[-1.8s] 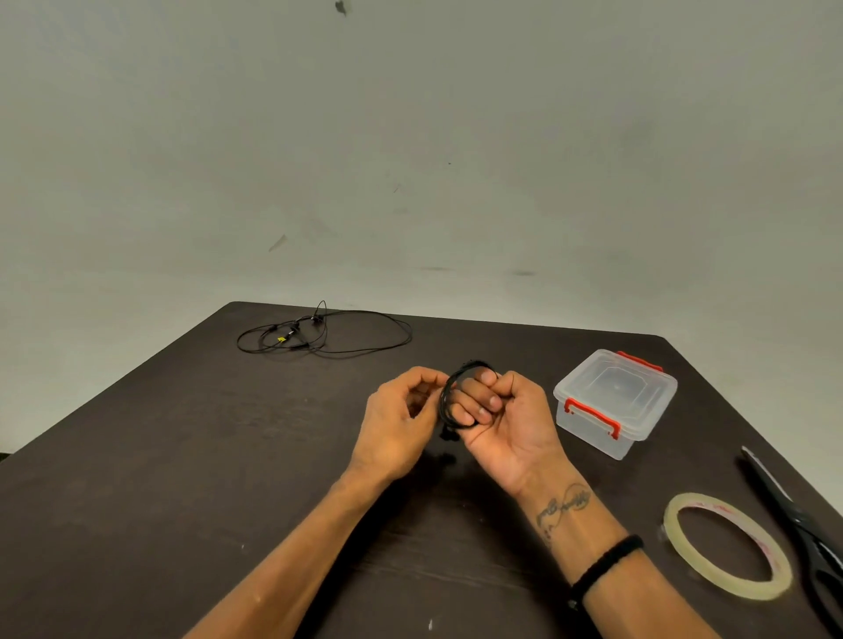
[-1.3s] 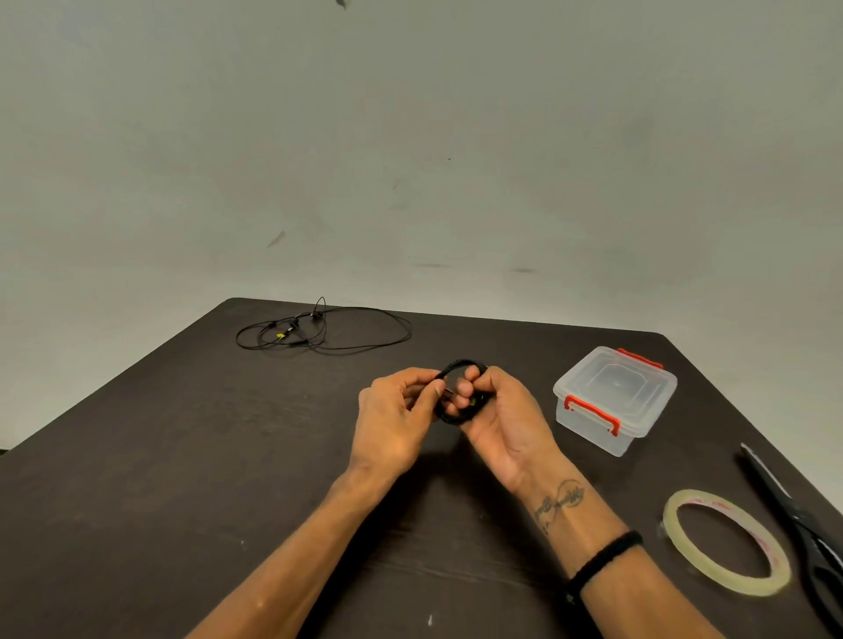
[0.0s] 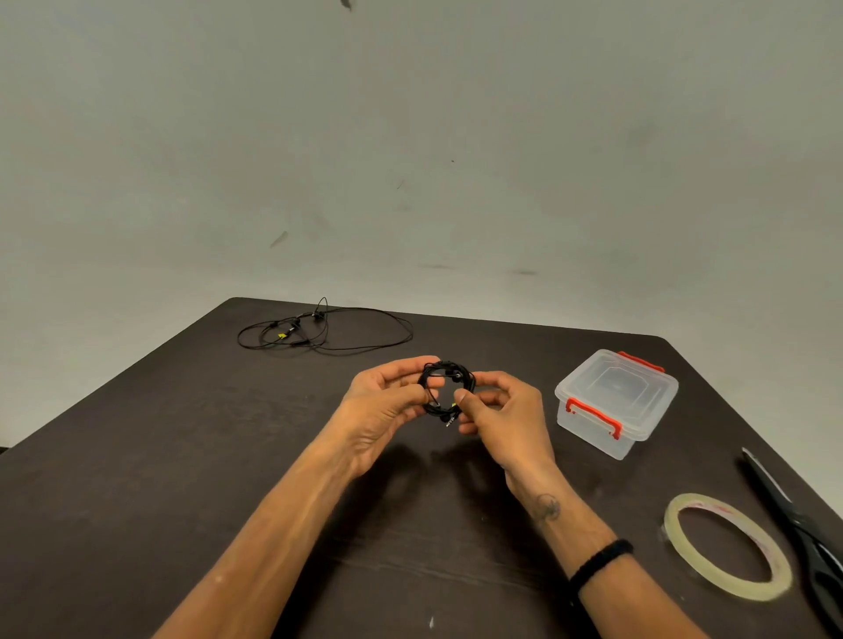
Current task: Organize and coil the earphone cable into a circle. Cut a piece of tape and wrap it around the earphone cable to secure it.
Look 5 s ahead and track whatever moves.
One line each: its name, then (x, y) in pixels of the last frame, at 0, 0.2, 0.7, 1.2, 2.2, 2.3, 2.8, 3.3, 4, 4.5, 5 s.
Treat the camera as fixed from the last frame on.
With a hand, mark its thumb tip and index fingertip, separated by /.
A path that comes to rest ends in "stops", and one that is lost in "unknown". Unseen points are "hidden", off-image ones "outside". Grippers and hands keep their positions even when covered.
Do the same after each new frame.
coiled black earphones: (447, 391) (443, 389) (446, 389) (435, 387) (462, 374) (461, 375) (453, 400) (375, 435) (337, 505) (328, 507) (328, 507)
left hand: (430, 400)/(436, 367) (431, 391)/(433, 363) (433, 395)/(437, 349) (440, 387)/(436, 350) (425, 365)/(424, 360) (425, 371)/(426, 370) (441, 395)/(433, 377) (351, 433)/(357, 419) (313, 455)/(322, 455) (575, 500)/(571, 475) (680, 543)/(661, 508)
right hand: (459, 392)/(464, 378) (455, 391)/(459, 375) (459, 394)/(460, 378) (454, 384)/(452, 368) (482, 386)/(482, 376) (480, 386)/(481, 376) (473, 408)/(472, 402) (391, 445)/(413, 429) (383, 489)/(393, 502) (619, 486)/(620, 497) (802, 584)/(820, 557)

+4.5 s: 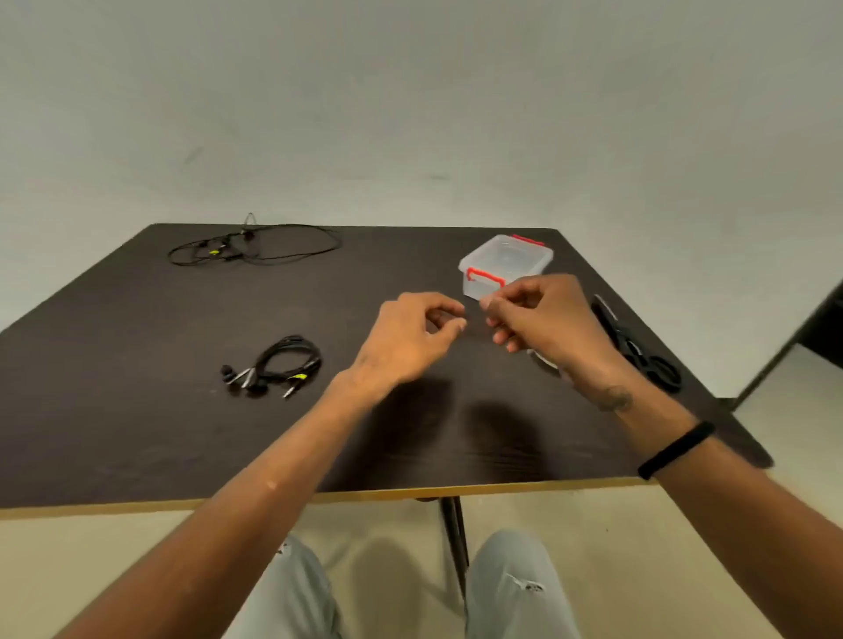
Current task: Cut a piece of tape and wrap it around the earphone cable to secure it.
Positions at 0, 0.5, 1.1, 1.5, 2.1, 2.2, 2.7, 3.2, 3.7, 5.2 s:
roll of clear tape: (545, 362) (545, 362) (571, 340) (572, 324) (562, 314) (562, 314) (558, 320) (568, 346) (576, 347) (564, 347)
black scissors: (630, 345) (630, 345) (630, 345) (630, 345) (630, 345) (630, 345) (630, 345) (630, 345) (630, 345) (592, 348)
left hand: (462, 321)/(461, 308) (539, 348)/(531, 332) (535, 351)/(531, 328) (555, 349)/(536, 322) (541, 332)/(531, 326) (543, 332)/(530, 324) (535, 321)/(520, 306) (532, 349)/(531, 339) (516, 344)/(508, 343) (505, 340)/(507, 342)
right hand: (488, 302)/(489, 309) (604, 352)/(619, 339) (568, 352)/(561, 334) (576, 347)/(565, 334) (567, 333)/(556, 319) (565, 333)/(554, 318) (560, 332)/(549, 320) (569, 365)/(558, 354) (588, 360)/(582, 341) (602, 329)/(624, 384)

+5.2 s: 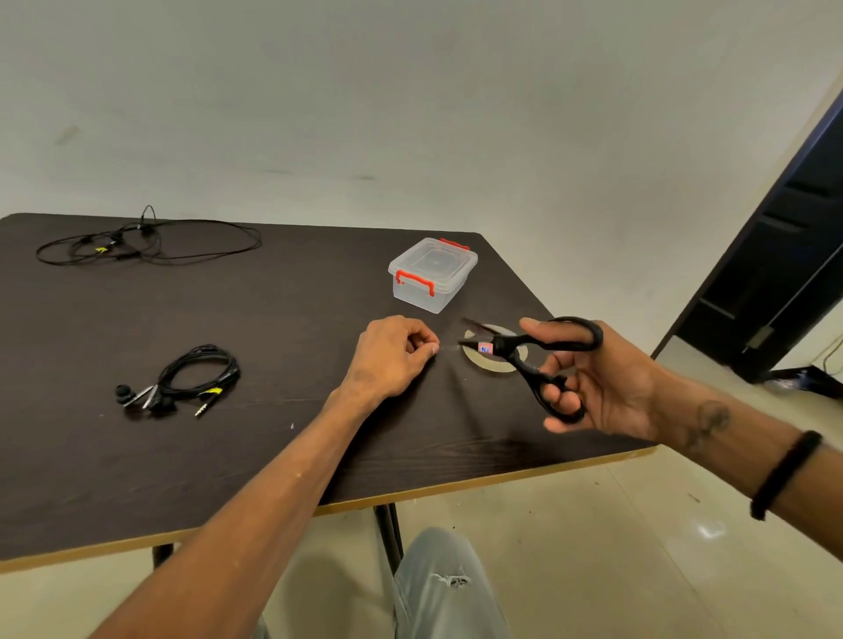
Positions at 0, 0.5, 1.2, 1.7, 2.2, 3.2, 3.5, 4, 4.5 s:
black scissors: (514, 350) (502, 365) (489, 359) (496, 379) (487, 400) (480, 398) stops
small piece of clear tape: hidden hidden hidden (425, 330) (416, 311) (336, 333) (306, 342) (241, 334) (230, 331)
left hand: (434, 343)/(436, 345) (432, 346)/(435, 347) (431, 343)/(434, 345) (418, 324)/(419, 326) (413, 314)/(412, 311) (322, 343)/(330, 328) (289, 351)/(298, 347) (114, 348)/(128, 342) (196, 348)/(170, 352)
right hand: (522, 331)/(542, 382) (514, 346)/(527, 401) (494, 341)/(499, 386) (490, 380)/(512, 402) (492, 424)/(510, 402) (345, 342)/(339, 338) (316, 340)/(315, 341) (255, 340)/(252, 344) (242, 337)/(240, 338)

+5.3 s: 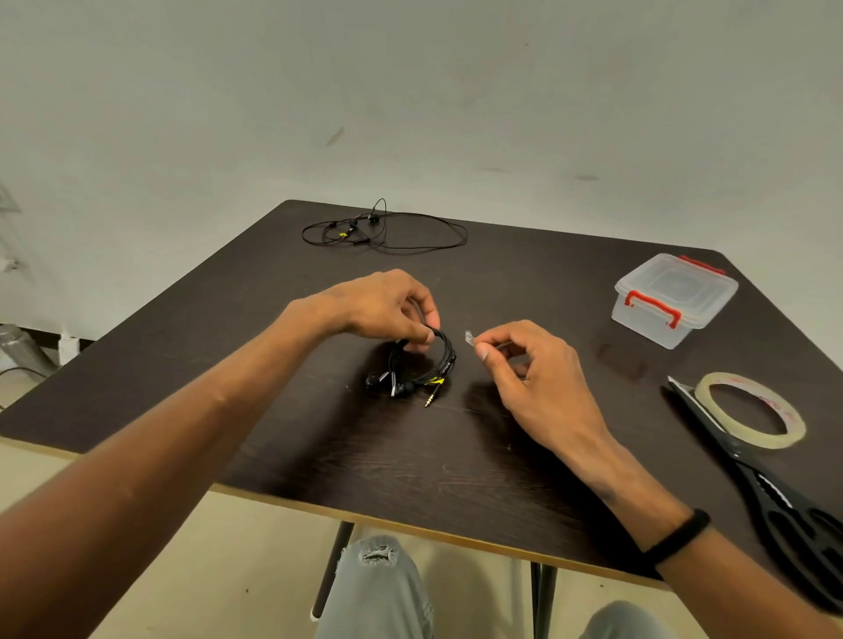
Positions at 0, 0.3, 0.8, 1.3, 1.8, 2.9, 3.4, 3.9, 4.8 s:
coiled black earphones: (419, 362) (422, 362) (423, 367) (439, 362) (456, 364) (492, 379) (491, 388) (483, 390) (487, 359)
small piece of clear tape: (470, 339) (471, 331) (455, 322) (462, 318) (476, 325) (533, 338) (538, 351) (536, 359) (544, 350)
left hand: (428, 339)/(433, 332) (433, 338)/(441, 332) (435, 333)/(436, 332) (446, 324)/(448, 323) (463, 327)/(466, 330) (503, 336)/(502, 338) (505, 351)/(505, 349) (508, 347)/(516, 335) (533, 344)/(540, 341)
right hand: (483, 348)/(477, 349) (480, 339)/(476, 343) (458, 333)/(462, 334) (459, 338)/(465, 336) (469, 352)/(475, 328) (532, 343)/(541, 312) (533, 351)/(564, 353) (534, 361)/(540, 354) (522, 383)/(558, 339)

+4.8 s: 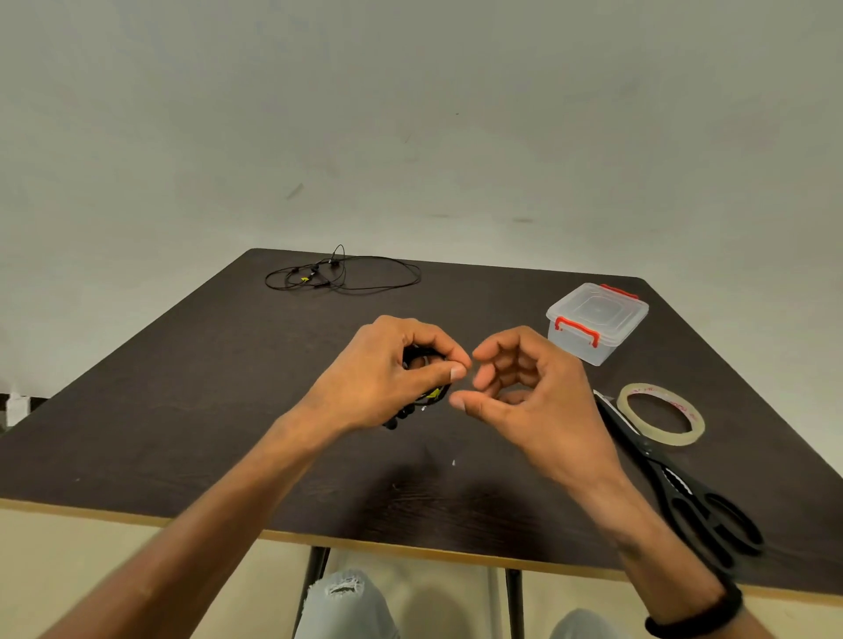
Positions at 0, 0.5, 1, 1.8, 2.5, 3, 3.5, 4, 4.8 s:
coiled black earphones: (419, 382) (431, 371) (439, 372) (455, 392) (466, 396) (478, 394) (492, 384) (498, 389) (498, 392)
small piece of clear tape: (469, 372) (479, 359) (487, 350) (491, 354) (494, 363) (510, 375) (520, 355) (525, 356) (528, 360)
left hand: (459, 367)/(465, 364) (469, 352)/(474, 354) (479, 351)/(484, 349) (468, 347)/(481, 312) (475, 355)/(489, 303) (482, 351)/(493, 299) (499, 340)/(507, 292) (509, 346)/(522, 299) (511, 347)/(529, 301)
right hand: (451, 402)/(478, 361) (470, 372)/(472, 345) (489, 361)/(503, 360) (496, 358)/(496, 340) (484, 376)/(492, 354) (503, 392)/(502, 351) (539, 398)/(520, 380) (536, 358)/(532, 345) (517, 371)/(528, 352)

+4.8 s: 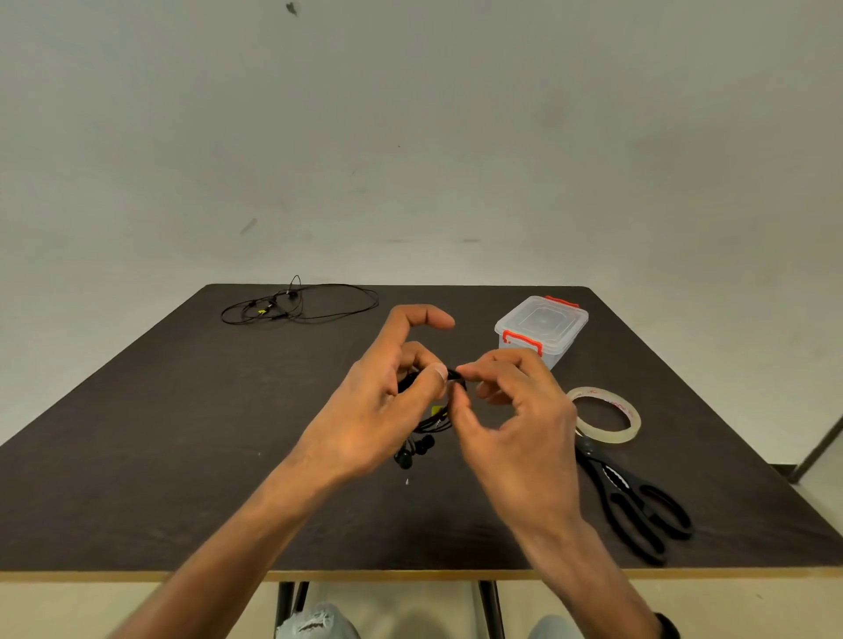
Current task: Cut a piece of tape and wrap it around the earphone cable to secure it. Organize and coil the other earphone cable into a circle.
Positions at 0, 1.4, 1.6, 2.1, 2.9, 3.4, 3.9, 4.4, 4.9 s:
coiled black earphones: (432, 410) (442, 425) (446, 433) (450, 439) (433, 441) (419, 445) (254, 427) (223, 437) (223, 445)
small piece of clear tape: (457, 377) (473, 398) (475, 402) (471, 401) (447, 398) (431, 405) (268, 393) (231, 409) (232, 415)
left hand: (440, 366)/(452, 322) (446, 383)/(457, 327) (447, 390)/(459, 336) (451, 397)/(461, 394) (432, 393)/(441, 394) (415, 414)/(429, 402) (244, 401)/(250, 390) (165, 405)/(173, 408) (240, 343)/(240, 344)
right hand: (450, 387)/(458, 370) (458, 418)/(480, 379) (464, 415)/(481, 389) (484, 403)/(492, 403) (444, 414)/(462, 398) (418, 415)/(436, 408) (250, 404)/(264, 402) (212, 410)/(221, 410) (285, 357)/(286, 358)

